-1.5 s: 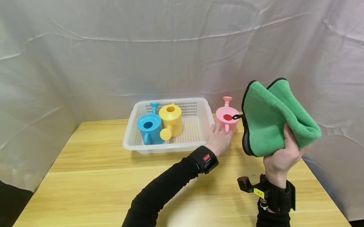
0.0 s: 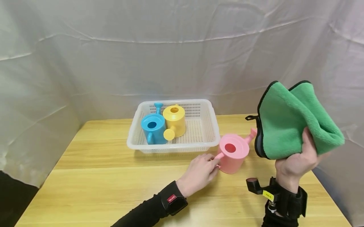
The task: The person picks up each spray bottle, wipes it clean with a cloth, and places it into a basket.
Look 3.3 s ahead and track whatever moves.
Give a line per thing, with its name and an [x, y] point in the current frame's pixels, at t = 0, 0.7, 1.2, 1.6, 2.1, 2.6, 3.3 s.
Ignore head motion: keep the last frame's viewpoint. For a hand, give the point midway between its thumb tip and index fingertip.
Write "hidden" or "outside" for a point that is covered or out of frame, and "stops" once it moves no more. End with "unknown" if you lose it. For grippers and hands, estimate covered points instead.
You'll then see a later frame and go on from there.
pink watering can: [233, 153] [227, 162] [227, 162] [223, 163] [209, 170] [192, 159] [183, 143]
green cloth with black trim: [295, 120] [295, 121] [293, 121] [293, 121] [287, 121] [279, 122] hidden
left hand: [221, 165] [212, 176] [215, 167] [214, 171] [201, 171] [175, 158] [162, 147]
right hand: [311, 124] [311, 124] [309, 124] [308, 125] [301, 124] [292, 127] unknown

